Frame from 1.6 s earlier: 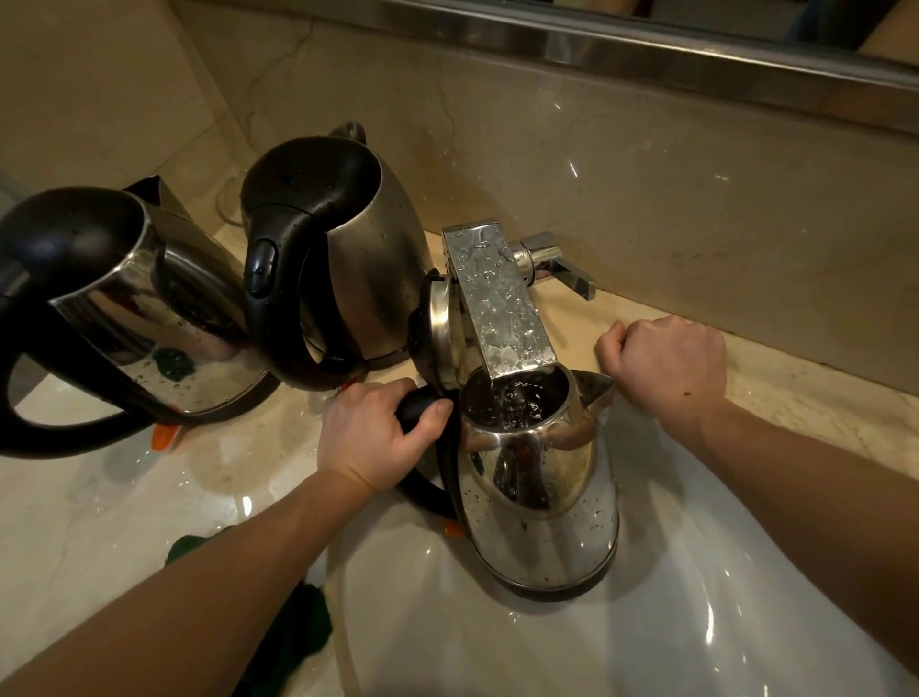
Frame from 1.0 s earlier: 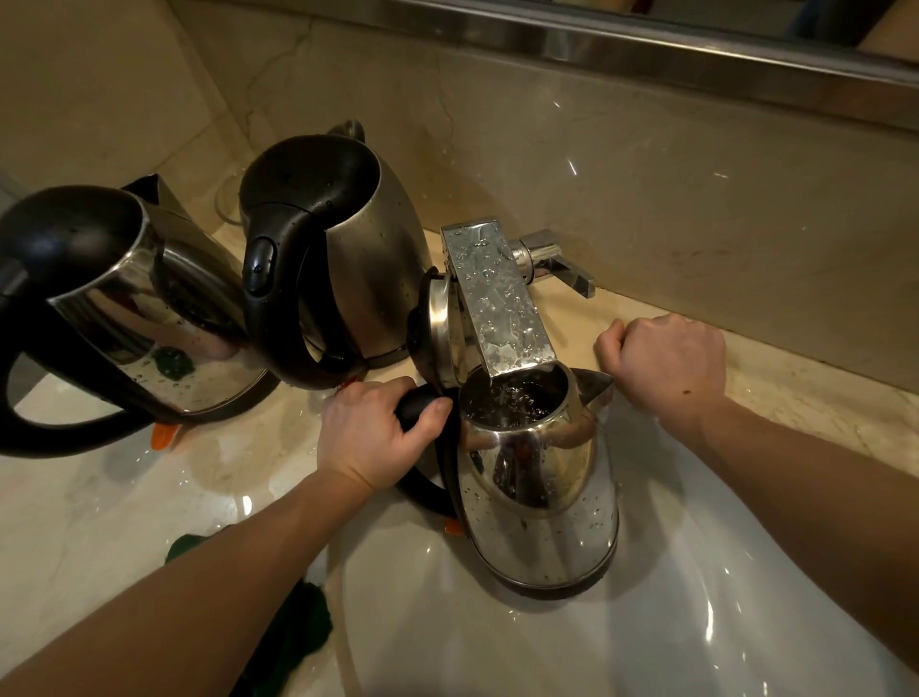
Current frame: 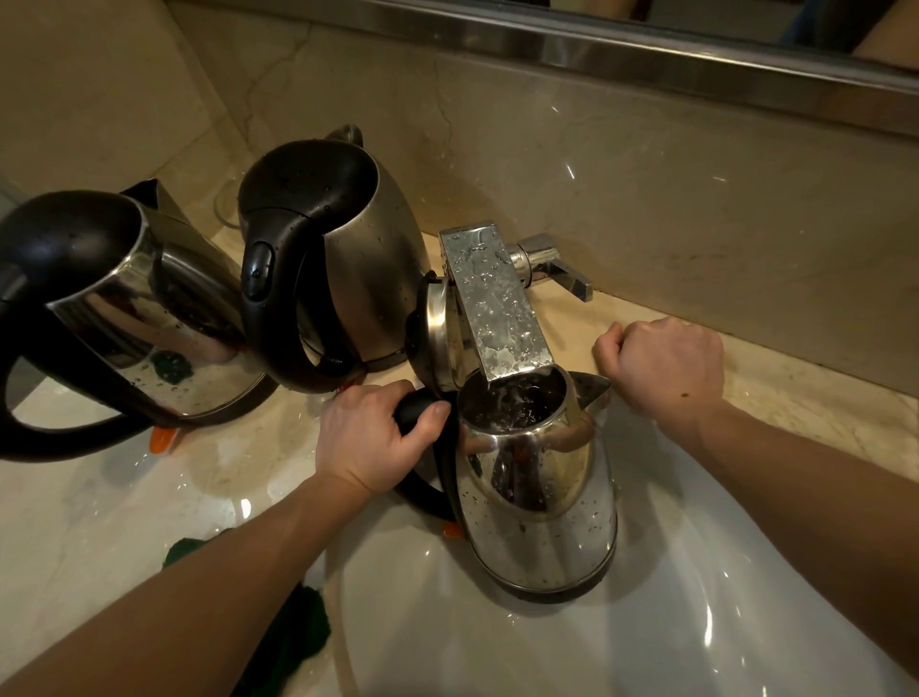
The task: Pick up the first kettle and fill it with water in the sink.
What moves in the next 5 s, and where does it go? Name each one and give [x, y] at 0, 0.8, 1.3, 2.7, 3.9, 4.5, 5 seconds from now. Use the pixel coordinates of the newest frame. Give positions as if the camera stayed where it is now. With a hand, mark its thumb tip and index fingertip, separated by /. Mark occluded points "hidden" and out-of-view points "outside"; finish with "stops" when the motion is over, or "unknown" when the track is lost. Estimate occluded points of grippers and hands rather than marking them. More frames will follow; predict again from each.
right hand: [617, 322]/[640, 365] [616, 322]/[638, 361] [616, 321]/[638, 354] [617, 320]/[640, 366] [580, 202]/[594, 252] [572, 215]/[586, 294] [605, 341]/[575, 368]

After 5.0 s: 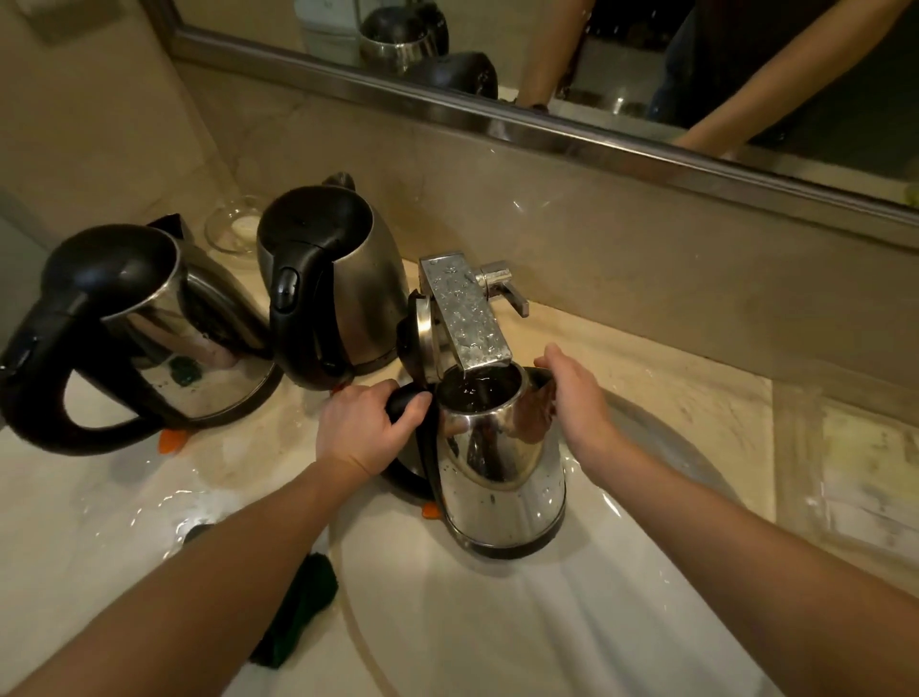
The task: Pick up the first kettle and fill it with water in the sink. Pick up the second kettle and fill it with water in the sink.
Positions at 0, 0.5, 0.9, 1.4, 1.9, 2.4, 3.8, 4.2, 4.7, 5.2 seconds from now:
shiny steel kettle with black lid and handle: [491, 451] [493, 454] [494, 459] [487, 489] [495, 615] outside outside outside outside outside
left hand: [422, 389]/[401, 408] [420, 398]/[417, 428] [403, 395]/[420, 422] [391, 419]/[411, 446] [345, 489]/[377, 548] outside outside outside outside outside
right hand: [548, 341]/[527, 364] [553, 348]/[527, 376] [563, 344]/[531, 374] [576, 360]/[571, 376] [478, 313]/[631, 260] [504, 428]/[524, 437] outside outside outside [25, 244]/[172, 241]

